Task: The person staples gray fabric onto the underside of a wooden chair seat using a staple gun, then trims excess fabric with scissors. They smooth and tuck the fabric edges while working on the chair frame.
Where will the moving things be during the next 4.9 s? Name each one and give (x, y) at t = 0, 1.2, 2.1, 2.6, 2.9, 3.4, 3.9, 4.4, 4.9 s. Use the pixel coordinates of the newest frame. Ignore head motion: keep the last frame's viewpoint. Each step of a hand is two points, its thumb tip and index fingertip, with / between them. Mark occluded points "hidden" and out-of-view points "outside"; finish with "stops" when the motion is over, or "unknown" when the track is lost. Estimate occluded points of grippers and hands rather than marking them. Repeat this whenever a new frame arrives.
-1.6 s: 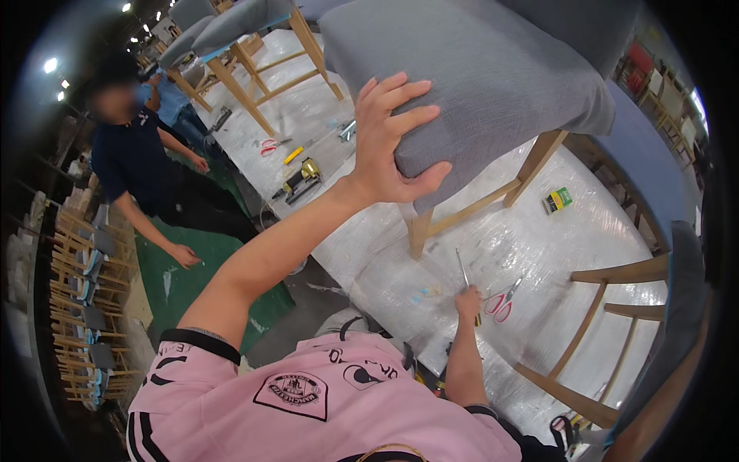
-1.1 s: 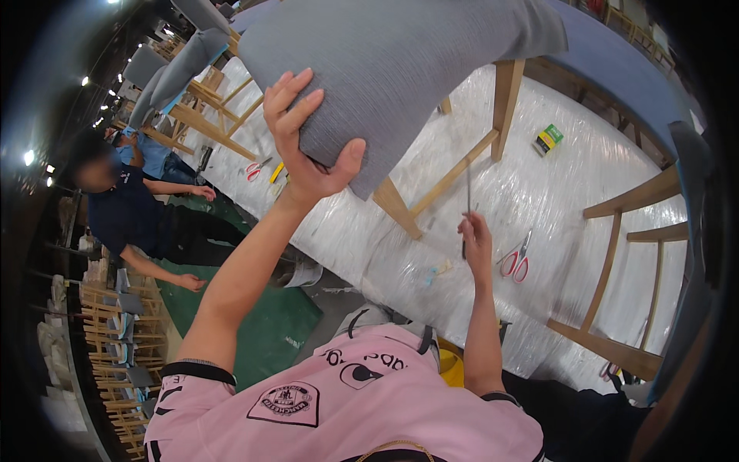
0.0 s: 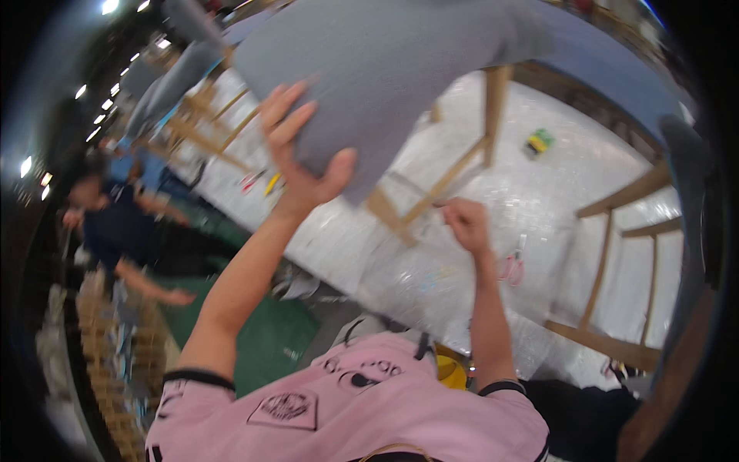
yellow-handled screwdriver: (432, 200) (471, 258) (464, 257) (455, 262) (457, 259) (447, 248) (449, 241) (438, 237) (424, 223)
left hand: (348, 149)/(311, 105) (324, 143)/(300, 108) (326, 143)/(301, 108) (325, 144)/(301, 109) (328, 145)/(304, 109) (326, 147)/(304, 113) (323, 149)/(298, 116) (324, 155)/(296, 119) (313, 158)/(285, 120)
right hand: (439, 211)/(436, 208) (471, 264)/(460, 264) (464, 266)/(454, 266) (456, 268)/(446, 269) (456, 265)/(446, 266) (447, 256)/(437, 259) (450, 247)/(440, 251) (442, 243)/(430, 249) (429, 228)/(417, 237)

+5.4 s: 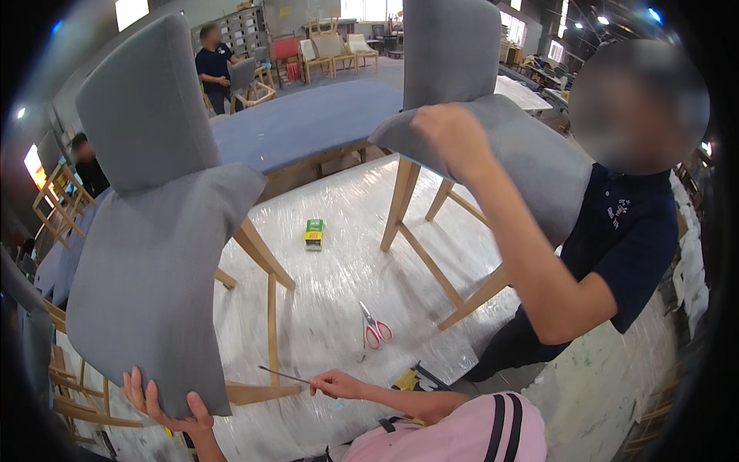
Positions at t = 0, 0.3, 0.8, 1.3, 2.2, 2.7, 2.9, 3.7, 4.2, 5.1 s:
yellow-handled screwdriver: (305, 381) (296, 379) (311, 370) (295, 365) (266, 359) (270, 365) (264, 364) (259, 360) (255, 361) (233, 355)
left hand: (185, 394)/(149, 381) (183, 395)/(149, 383) (181, 397)/(145, 385) (178, 398)/(142, 386) (197, 397)/(153, 389) (200, 395)/(154, 388) (199, 397)/(152, 388) (198, 397)/(152, 388) (198, 397)/(152, 389) (208, 388)/(158, 380)
right hand: (310, 381)/(314, 395) (300, 379)/(304, 394) (315, 371)/(318, 385) (300, 366)/(304, 381) (273, 356)/(275, 362) (278, 362)/(281, 363) (275, 361)/(277, 361) (269, 357)/(270, 358) (263, 360)/(264, 360) (239, 352)/(243, 342)

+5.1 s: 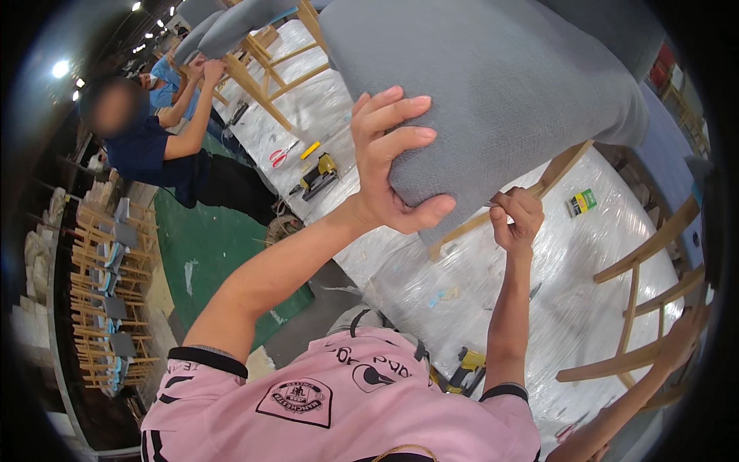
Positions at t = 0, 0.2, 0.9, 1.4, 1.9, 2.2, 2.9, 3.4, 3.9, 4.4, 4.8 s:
yellow-handled screwdriver: (491, 203) (493, 203) (503, 204) (441, 236) (477, 286) stops
left hand: (450, 199)/(427, 134) (455, 193)/(433, 130) (453, 196)/(433, 134) (404, 187)/(376, 126) (417, 158)/(410, 116) (462, 174)/(455, 129) (464, 28)/(505, 10) (544, 62)/(567, 30) (468, 185)/(515, 120) (452, 266)/(460, 260) (441, 210)/(452, 217)
right hand: (487, 204)/(493, 199) (486, 198)/(500, 198) (478, 212)/(496, 210) (427, 243)/(430, 232) (473, 225)/(480, 217) (470, 190)/(447, 207) (488, 222)/(458, 235) (490, 217)/(458, 239) (491, 215)/(462, 233) (475, 223)/(455, 216) (487, 215)/(459, 226)

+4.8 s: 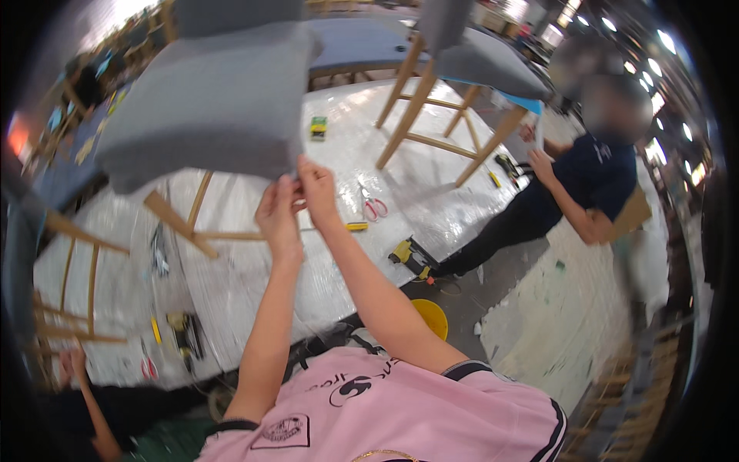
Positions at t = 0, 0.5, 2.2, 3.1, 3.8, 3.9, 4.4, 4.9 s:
small beige card: (337, 256) (337, 256) (337, 256) (337, 256) (337, 256) (343, 254) (330, 154) (303, 150)
left hand: (284, 179)/(290, 180) (284, 165)/(288, 173) (297, 159)/(274, 153) (274, 175)/(255, 165) (257, 215)/(226, 211) (264, 203)/(230, 199) (287, 170)/(262, 162) (290, 163)/(269, 152)
right hand: (301, 157)/(298, 183) (311, 146)/(306, 173) (305, 158)/(300, 185) (290, 168)/(284, 194) (344, 267)/(335, 261) (345, 267)/(341, 263) (333, 170)/(334, 165) (309, 157)/(312, 141)

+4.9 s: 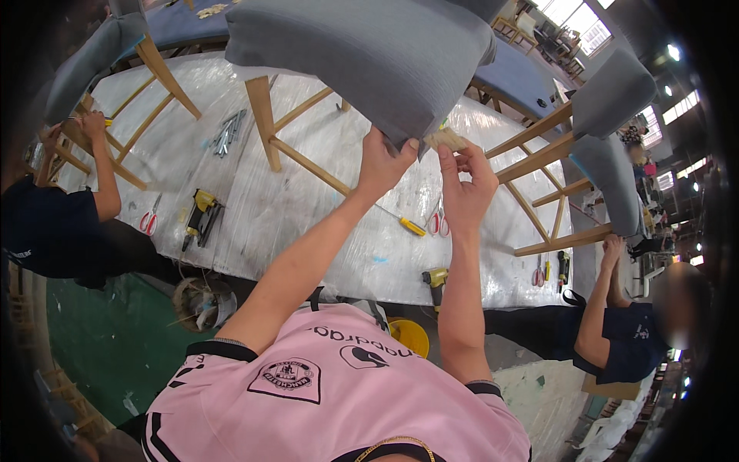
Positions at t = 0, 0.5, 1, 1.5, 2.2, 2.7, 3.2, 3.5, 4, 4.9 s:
small beige card: (446, 142) (441, 137) (450, 149) (419, 193) (397, 222) stops
left hand: (414, 141)/(400, 117) (415, 142)/(400, 120) (413, 143)/(395, 119) (409, 142)/(391, 121) (372, 140)/(357, 120) (437, 114)/(455, 79) (452, 115)/(465, 73) (460, 113)/(469, 67) (451, 123)/(462, 88) (421, 96)/(438, 69)
right hand: (439, 149)/(451, 138) (435, 145)/(447, 139) (443, 155)/(449, 159) (414, 177)/(402, 176) (407, 147)/(381, 178) (401, 155)/(385, 190) (401, 159)/(382, 192) (402, 155)/(382, 188) (398, 162)/(379, 194) (402, 148)/(379, 175)

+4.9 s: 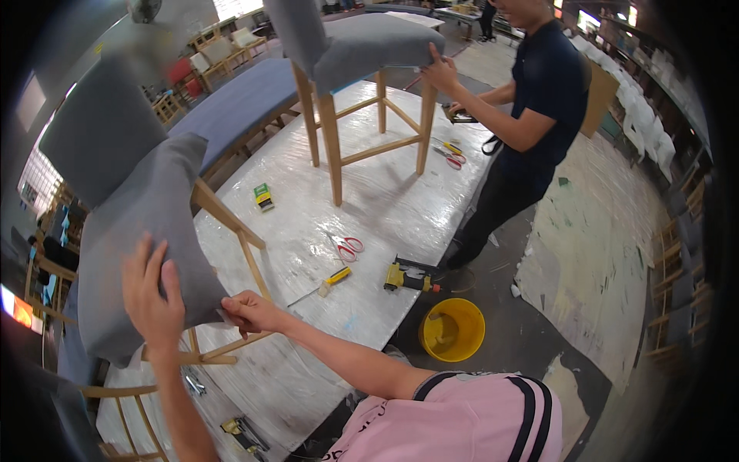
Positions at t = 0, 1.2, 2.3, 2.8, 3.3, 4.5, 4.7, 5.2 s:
yellow pneumatic staple gun: (408, 276) (403, 274) (244, 268) (239, 271) (244, 296) (192, 375) (254, 358) (341, 320)
left hand: (182, 268)/(165, 240) (226, 288)/(195, 287) (219, 296)/(200, 290) (219, 292)/(203, 287) (228, 283)/(196, 283) (234, 300)/(233, 288) (222, 333)/(201, 318) (205, 270)/(172, 235)
right hand: (226, 295)/(246, 318) (409, 277)/(411, 269) (258, 300)/(253, 295) (256, 298)/(251, 291) (284, 309)/(274, 298) (236, 365)/(229, 330) (284, 356)/(277, 330) (348, 329)/(350, 319)

